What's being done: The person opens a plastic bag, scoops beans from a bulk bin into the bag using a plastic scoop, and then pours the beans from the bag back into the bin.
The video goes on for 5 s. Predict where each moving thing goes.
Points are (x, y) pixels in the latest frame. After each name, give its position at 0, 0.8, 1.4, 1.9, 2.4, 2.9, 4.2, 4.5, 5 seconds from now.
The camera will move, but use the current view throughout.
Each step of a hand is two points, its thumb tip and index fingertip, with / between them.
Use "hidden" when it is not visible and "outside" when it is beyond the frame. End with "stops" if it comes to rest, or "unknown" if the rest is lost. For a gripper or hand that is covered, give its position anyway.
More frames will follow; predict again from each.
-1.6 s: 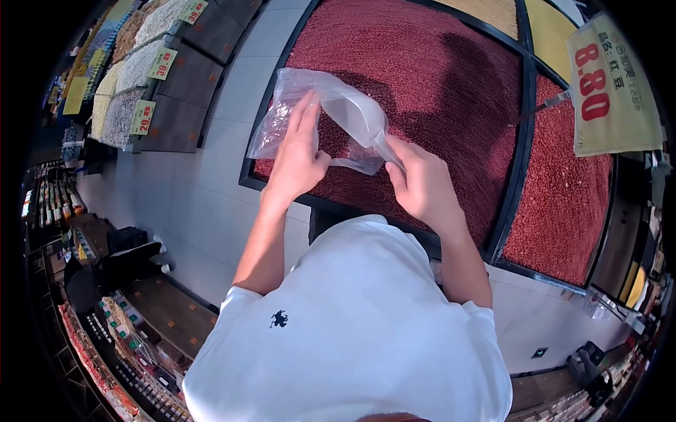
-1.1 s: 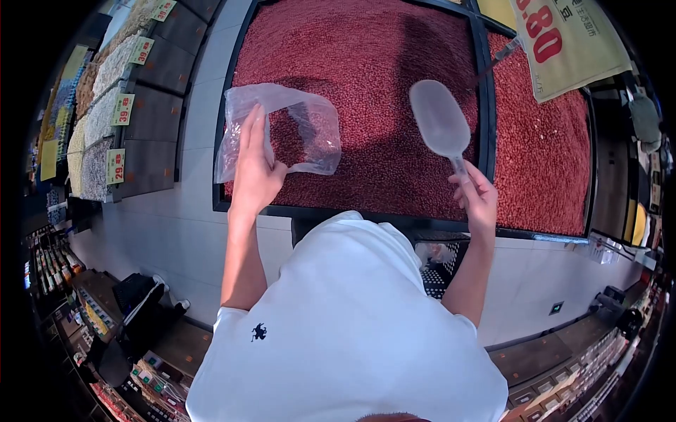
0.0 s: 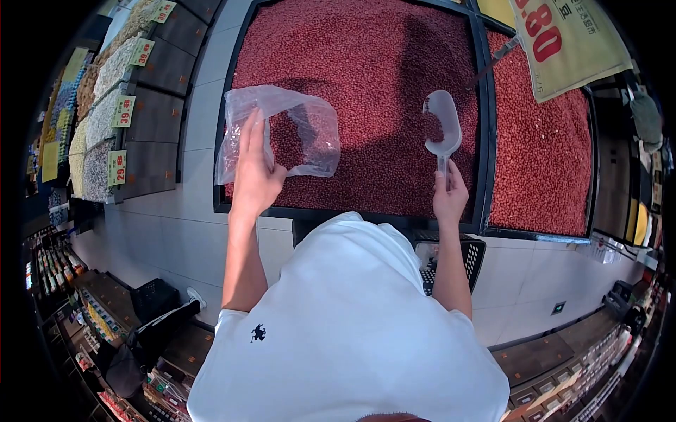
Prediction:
clear plastic bag: (280, 131) (281, 129) (275, 130) (260, 134) (251, 133) (259, 133) (277, 128) stops
translucent plastic scoop: (444, 130) (414, 100) (411, 105) (367, 150) (298, 131) (310, 133) (446, 96) (431, 85) (417, 91)
left hand: (276, 164)/(265, 113) (276, 165)/(263, 110) (274, 164)/(261, 110) (268, 165)/(256, 112) (264, 167)/(247, 113) (267, 165)/(249, 111) (270, 162)/(255, 113) stops
right hand: (439, 173)/(447, 162) (414, 139)/(419, 127) (434, 149)/(429, 137) (430, 180)/(417, 165) (324, 159)/(321, 143) (360, 168)/(351, 142) (442, 129)/(451, 121) (430, 122)/(438, 112) (426, 129)/(426, 118)

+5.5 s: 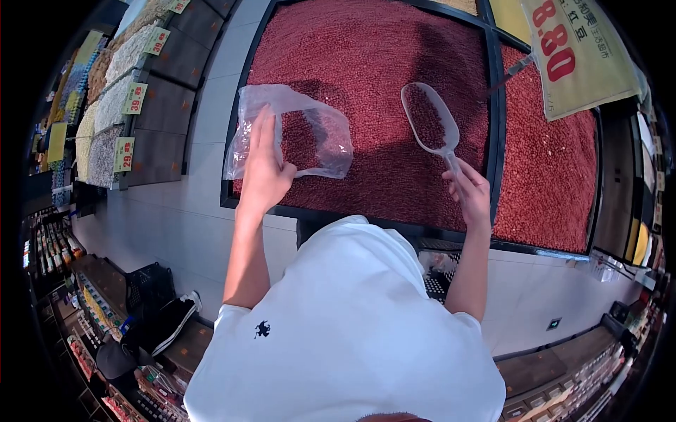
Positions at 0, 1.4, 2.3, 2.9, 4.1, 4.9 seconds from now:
clear plastic bag: (290, 129) (280, 129) (298, 131) (297, 131) (294, 130) (272, 131)
translucent plastic scoop: (434, 126) (322, 144) (473, 166) (449, 149) (428, 123) (363, 163)
right hand: (457, 169)/(452, 157) (371, 182)/(360, 156) (474, 207)/(480, 197) (449, 201)/(456, 182) (442, 167)/(436, 154) (423, 199)/(410, 180)

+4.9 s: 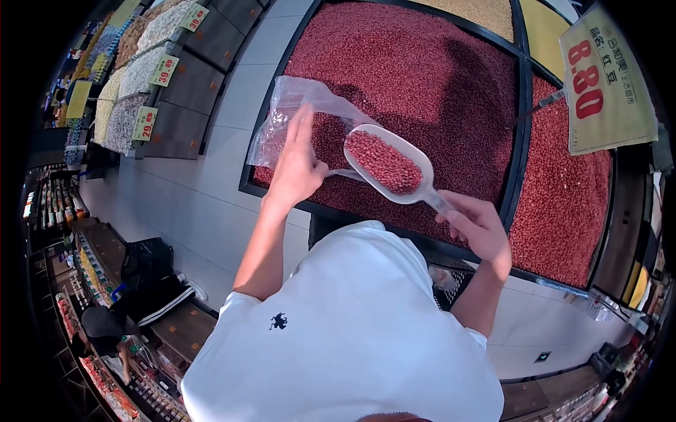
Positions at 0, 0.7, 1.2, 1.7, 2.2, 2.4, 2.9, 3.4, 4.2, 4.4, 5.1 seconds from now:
clear plastic bag: (312, 122) (312, 124) (330, 126) (332, 126) (331, 126) (331, 126) (332, 126) (328, 125) (313, 123) (307, 124) (325, 126)
translucent plastic scoop: (396, 169) (351, 132) (466, 158) (494, 165) (478, 145) (471, 137) (457, 127) (450, 132) (372, 162) (352, 140) (459, 169)
right hand: (448, 212)/(438, 192) (383, 178)/(378, 152) (484, 209)/(487, 192) (489, 201)/(497, 194) (472, 186)/(481, 175) (466, 180)/(476, 169) (455, 171)/(463, 158) (464, 176)/(461, 163) (413, 199)/(406, 180) (379, 185)/(375, 163) (478, 226)/(485, 208)

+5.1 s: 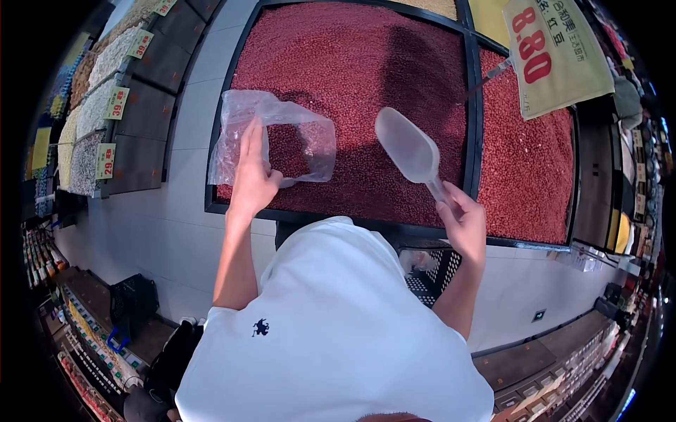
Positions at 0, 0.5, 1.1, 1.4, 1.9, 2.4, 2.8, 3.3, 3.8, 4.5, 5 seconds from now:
clear plastic bag: (275, 135) (284, 137) (256, 134) (255, 132) (231, 130) (231, 132) (216, 139) (207, 140) (193, 142) (209, 148) (231, 144)
translucent plastic scoop: (413, 152) (447, 180) (435, 178) stops
left hand: (270, 172)/(260, 118) (277, 169)/(272, 116) (264, 170)/(267, 121) (257, 163)/(261, 126) (231, 154)/(236, 139) (220, 160)/(215, 127) (187, 151)/(186, 132) (190, 159)/(192, 141) (221, 151)/(227, 128) (250, 158)/(243, 135) (241, 157)/(241, 142)
right hand: (441, 205)/(445, 185) (460, 219)/(463, 201) (421, 209)/(433, 194) (330, 162)/(342, 153) (311, 148)/(318, 149) (299, 154)/(304, 154) (260, 157)/(264, 156) (261, 160)/(264, 159) (246, 149)/(234, 142) (198, 168)/(199, 164) (243, 194)/(254, 128)

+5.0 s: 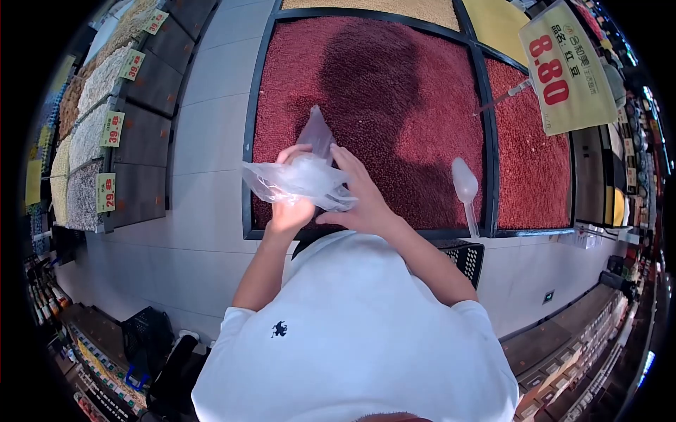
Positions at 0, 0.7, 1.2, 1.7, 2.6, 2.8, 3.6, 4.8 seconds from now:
clear plastic bag: (308, 167) (403, 187) (381, 160) (366, 143) (380, 125) stops
left hand: (323, 180)/(322, 165) (392, 190)/(383, 122) (333, 182)/(349, 163) (356, 160)/(333, 125) (382, 133)/(361, 96) (378, 133)/(356, 95) (381, 130)/(360, 94) (375, 125)/(357, 93)
right hand: (321, 218)/(334, 150) (409, 172)/(396, 159) (412, 131)/(382, 133) (394, 107)/(368, 107) (406, 100)/(373, 97) stops

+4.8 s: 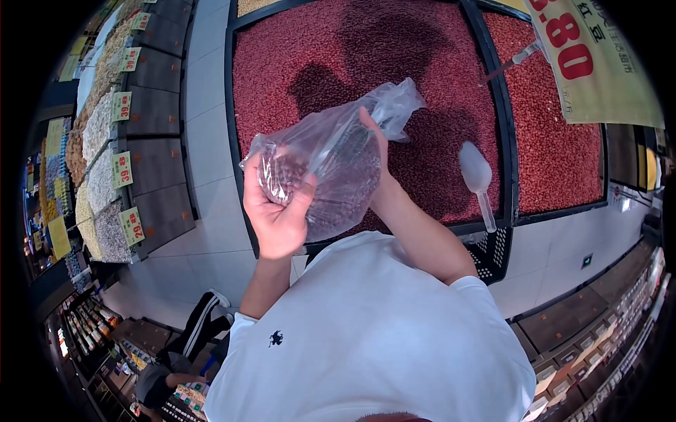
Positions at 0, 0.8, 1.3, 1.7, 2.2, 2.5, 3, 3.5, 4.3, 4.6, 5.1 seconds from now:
clear plastic bag: (327, 161) (343, 146) (340, 142) (347, 138) (351, 134) (347, 139) (352, 141) (347, 131) (353, 137) (357, 144) (360, 148)
left hand: (312, 180)/(281, 148) (318, 138)/(285, 103) (309, 119)/(282, 88) (309, 105)/(295, 77) (319, 106)/(296, 77) (315, 104)/(293, 78) (319, 92)/(295, 70) (309, 90)/(297, 78) (319, 95)/(307, 82) (316, 95)/(317, 86) (305, 78)/(319, 81)
right hand: (365, 108)/(320, 116) (379, 100)/(331, 106) (379, 107)/(330, 110) (385, 123)/(342, 119) (389, 140)/(356, 132) (390, 160)/(358, 159) (345, 215)/(401, 147) (361, 186)/(387, 138) (408, 159)/(406, 154) (414, 154)/(414, 144) (433, 152)/(433, 146)

